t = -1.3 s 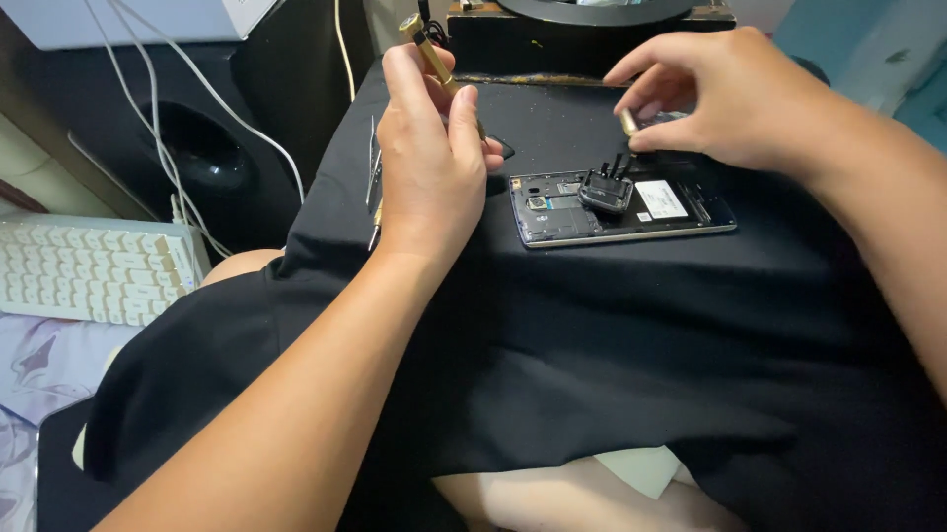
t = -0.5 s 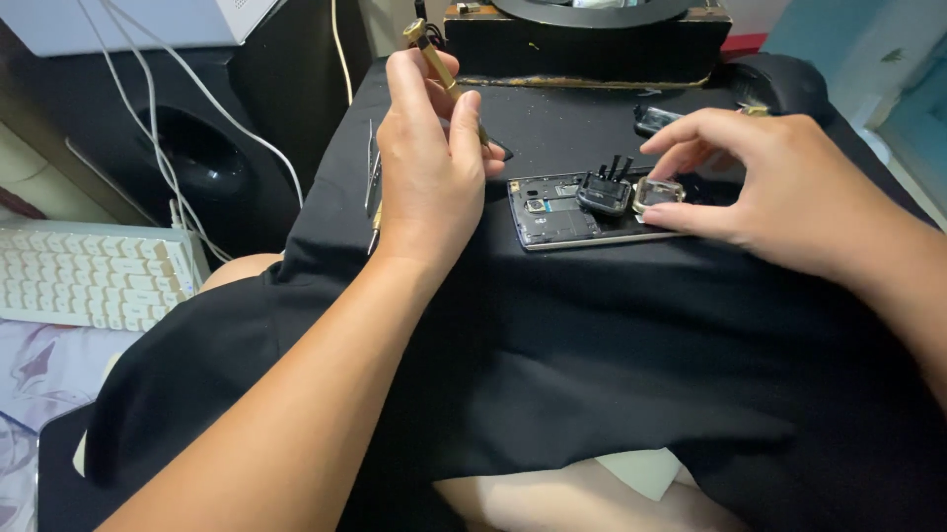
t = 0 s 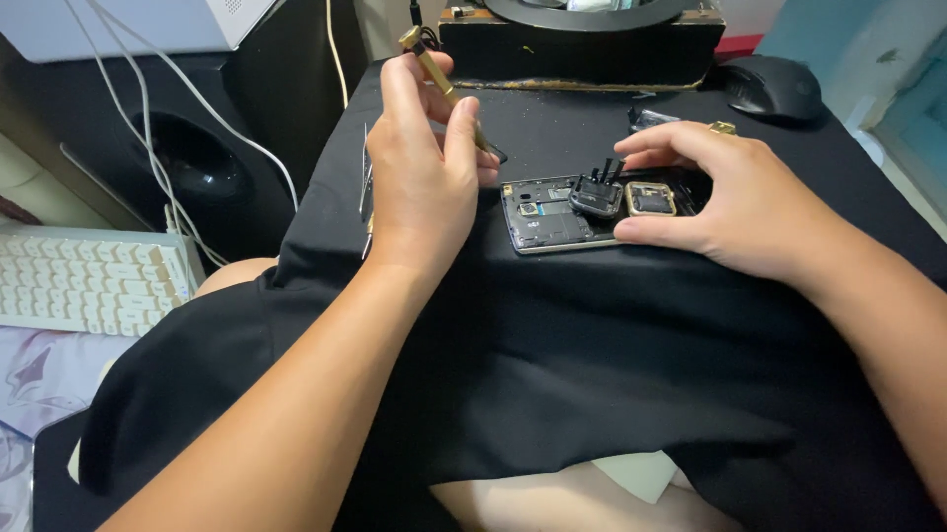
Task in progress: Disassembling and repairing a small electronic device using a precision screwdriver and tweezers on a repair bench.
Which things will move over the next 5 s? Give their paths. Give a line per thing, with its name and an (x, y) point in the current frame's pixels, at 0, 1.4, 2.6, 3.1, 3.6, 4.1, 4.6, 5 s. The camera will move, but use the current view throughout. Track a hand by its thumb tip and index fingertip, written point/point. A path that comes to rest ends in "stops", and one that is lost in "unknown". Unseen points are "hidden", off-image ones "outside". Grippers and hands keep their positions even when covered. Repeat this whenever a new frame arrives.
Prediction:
gold precision screwdriver: (448, 92) (548, 117) (541, 116) (536, 107) (413, 59) (401, 60) (483, 104) (492, 109)
left hand: (466, 102)/(453, 74) (559, 152)/(566, 38) (544, 143)/(554, 35) (544, 139)/(540, 17) (437, 72)/(407, 32) (418, 57)/(393, 49) (493, 114)/(464, 20) (512, 124)/(477, 34)
right hand: (626, 234)/(616, 155) (621, 242)/(617, 158) (626, 223)/(621, 174) (642, 217)/(636, 191) (637, 220)/(632, 187) (641, 243)/(628, 184) (634, 232)/(629, 184) (641, 216)/(628, 185)

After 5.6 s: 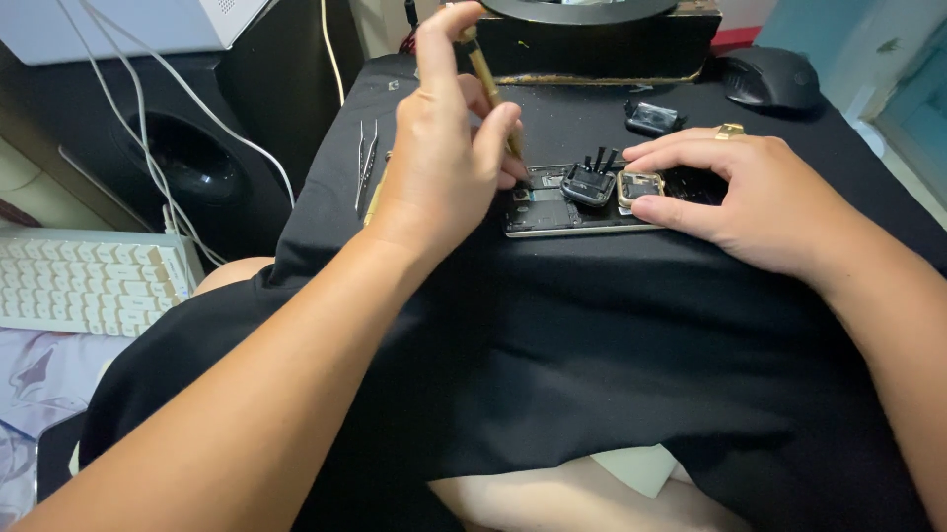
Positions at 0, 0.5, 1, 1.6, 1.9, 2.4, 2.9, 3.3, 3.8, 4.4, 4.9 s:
gold precision screwdriver: (493, 98) (405, 55) (407, 50) (461, 147) (462, 145) (520, 140) (514, 132) (498, 128) (452, 79) (408, 54) (493, 76)
left hand: (507, 110)/(480, 18) (419, 51)/(394, 38) (421, 55)/(401, 35) (481, 150)/(453, 123) (482, 148)/(455, 120) (538, 174)/(529, 52) (506, 151)/(514, 35) (514, 162)/(493, 41) (476, 109)/outside (422, 51)/(402, 47) (507, 81)/(489, 53)

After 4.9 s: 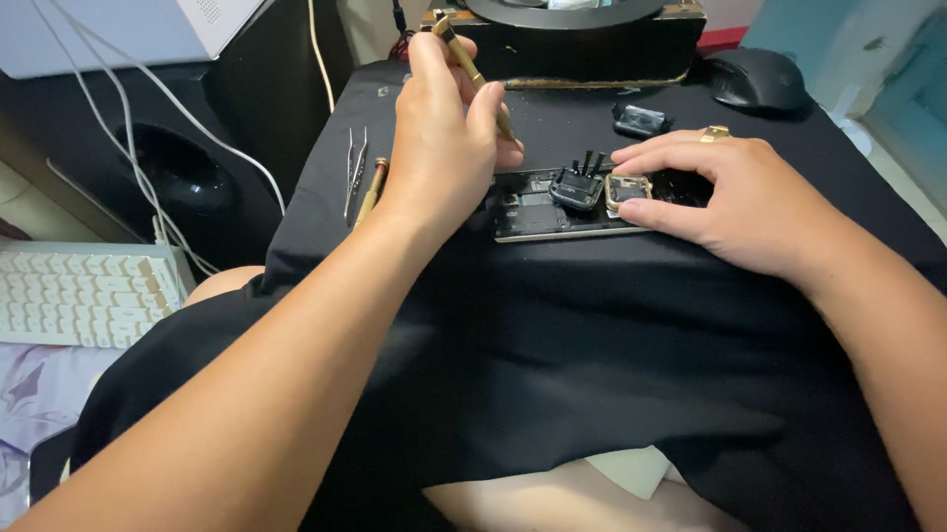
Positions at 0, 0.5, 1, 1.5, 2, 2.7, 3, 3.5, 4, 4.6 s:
gold precision screwdriver: (479, 83) (522, 137) (538, 141) (581, 138) (576, 139) (570, 141) (557, 126) (393, 66) (351, 40) (423, 135)
gold smartwatch case: (627, 192) (628, 190) (630, 190) (629, 192) (629, 192) (630, 194) (630, 193) (630, 195) (629, 195) (646, 207)
black smartwatch case: (576, 189) (576, 189) (576, 189) (576, 189) (576, 189) (576, 189) (576, 189) (576, 189) (576, 189) (598, 185)
left hand: (493, 88)/(474, 60) (537, 143)/(498, 46) (556, 160)/(530, 54) (603, 162)/(610, 57) (586, 165)/(600, 54) (585, 178)/(594, 56) (571, 153)/(559, 31) (412, 61)/(390, 52) (359, 28)/(343, 27) (428, 118)/(425, 128)
right hand: (628, 214)/(615, 181) (629, 215)/(617, 181) (629, 214)/(617, 180) (627, 214)/(617, 181) (629, 215)/(616, 180) (628, 215)/(617, 182) (629, 215)/(616, 182) (630, 214)/(617, 183) (631, 215)/(618, 180) (620, 244)/(661, 171)

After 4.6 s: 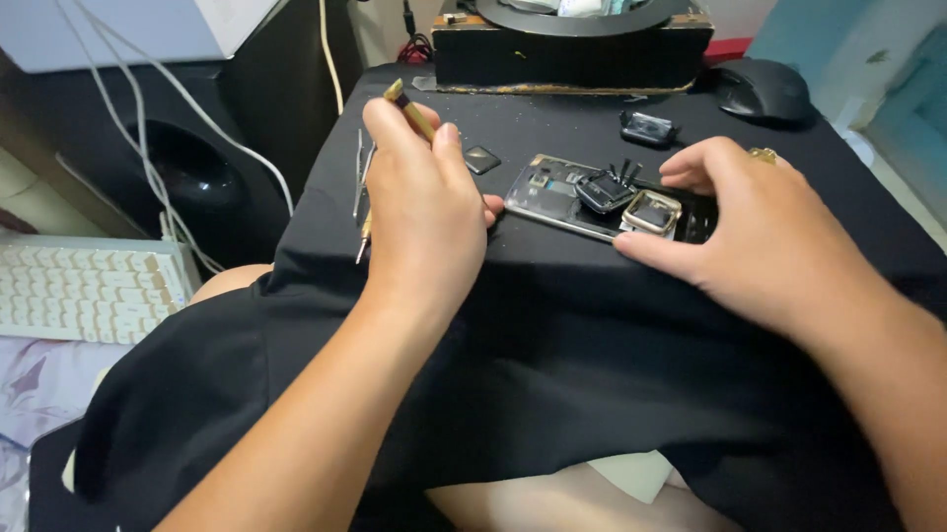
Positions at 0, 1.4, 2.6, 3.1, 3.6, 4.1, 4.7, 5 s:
gold precision screwdriver: (434, 139) (475, 111) (507, 108) (503, 109) (524, 113) (530, 115) (517, 109) (518, 103)
gold smartwatch case: (651, 214) (571, 201) (565, 202) (566, 203) (565, 204) (566, 205) (552, 201) (552, 201)
left hand: (439, 122)/(435, 132) (493, 119)/(435, 27) (516, 129)/(507, 30) (517, 124)/(500, 37) (528, 132)/(529, 24) (540, 144)/(541, 34) (529, 138)/(521, 29) (525, 129)/(522, 16)
right hand: (625, 251)/(667, 180) (578, 257)/(571, 173) (575, 222)/(568, 191) (576, 221)/(566, 190) (576, 221)/(564, 192) (575, 221)/(567, 192) (599, 250)/(586, 146) (577, 245)/(576, 168)

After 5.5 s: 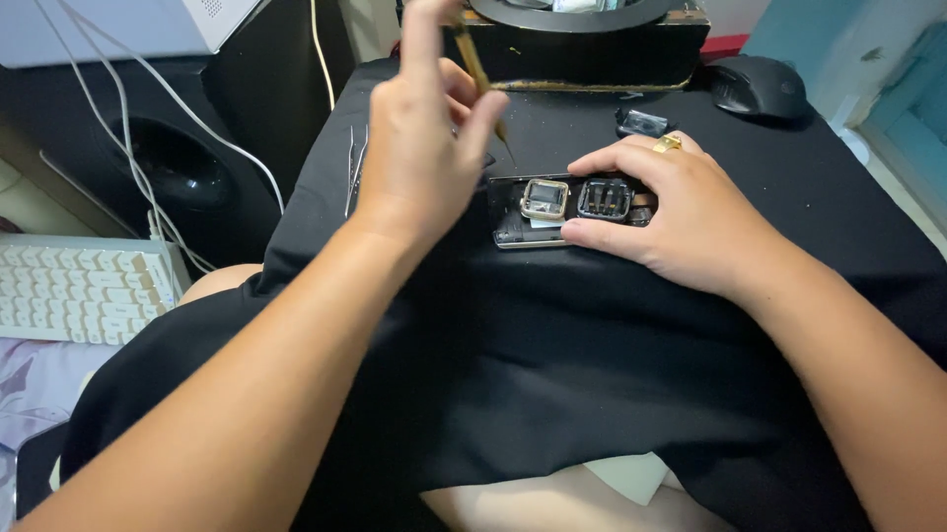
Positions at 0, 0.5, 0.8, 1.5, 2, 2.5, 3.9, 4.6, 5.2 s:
gold precision screwdriver: (481, 83) (483, 98) (486, 99) (514, 96) (499, 81) (487, 96) (374, 63) (477, 104) (482, 100)
left hand: (498, 97)/(465, 5) (493, 120)/(474, 19) (497, 116)/(469, 23) (514, 118)/(523, 15) (516, 95)/(494, 4) (502, 108)/(477, 23) (378, 39)/(348, 26) (485, 88)/(454, 84) (493, 86)/(464, 85)

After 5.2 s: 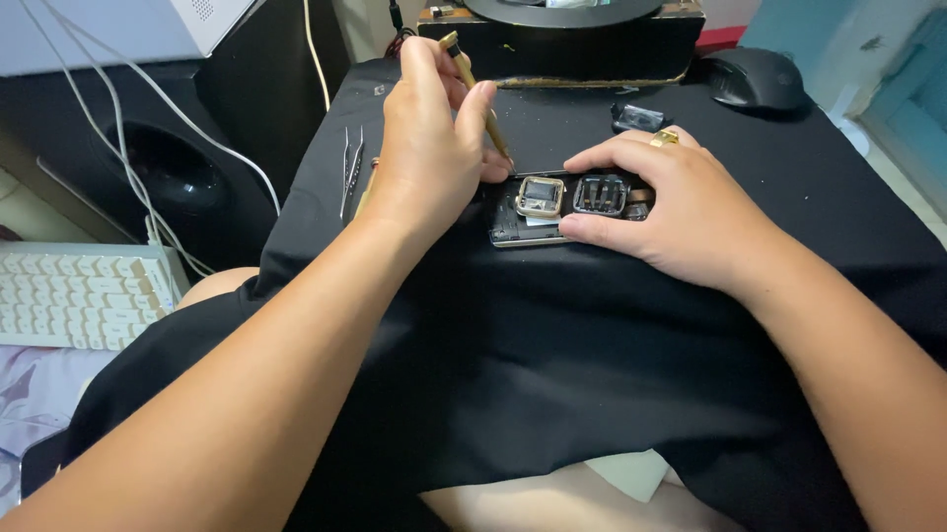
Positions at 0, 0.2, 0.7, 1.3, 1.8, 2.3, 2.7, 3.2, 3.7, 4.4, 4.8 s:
gold precision screwdriver: (476, 99) (476, 94) (395, 57) (425, 85) (445, 101) (462, 97) (478, 100) (482, 104) (479, 103) (393, 65) (415, 76)
left hand: (487, 85)/(458, 85) (485, 78)/(459, 75) (398, 33)/(375, 23) (435, 67)/(398, 48) (455, 92)/(423, 32) (474, 97)/(459, 27) (475, 120)/(475, 26) (480, 129)/(483, 22) (492, 129)/(476, 17) (414, 72)/(392, 58) (433, 88)/(413, 49)

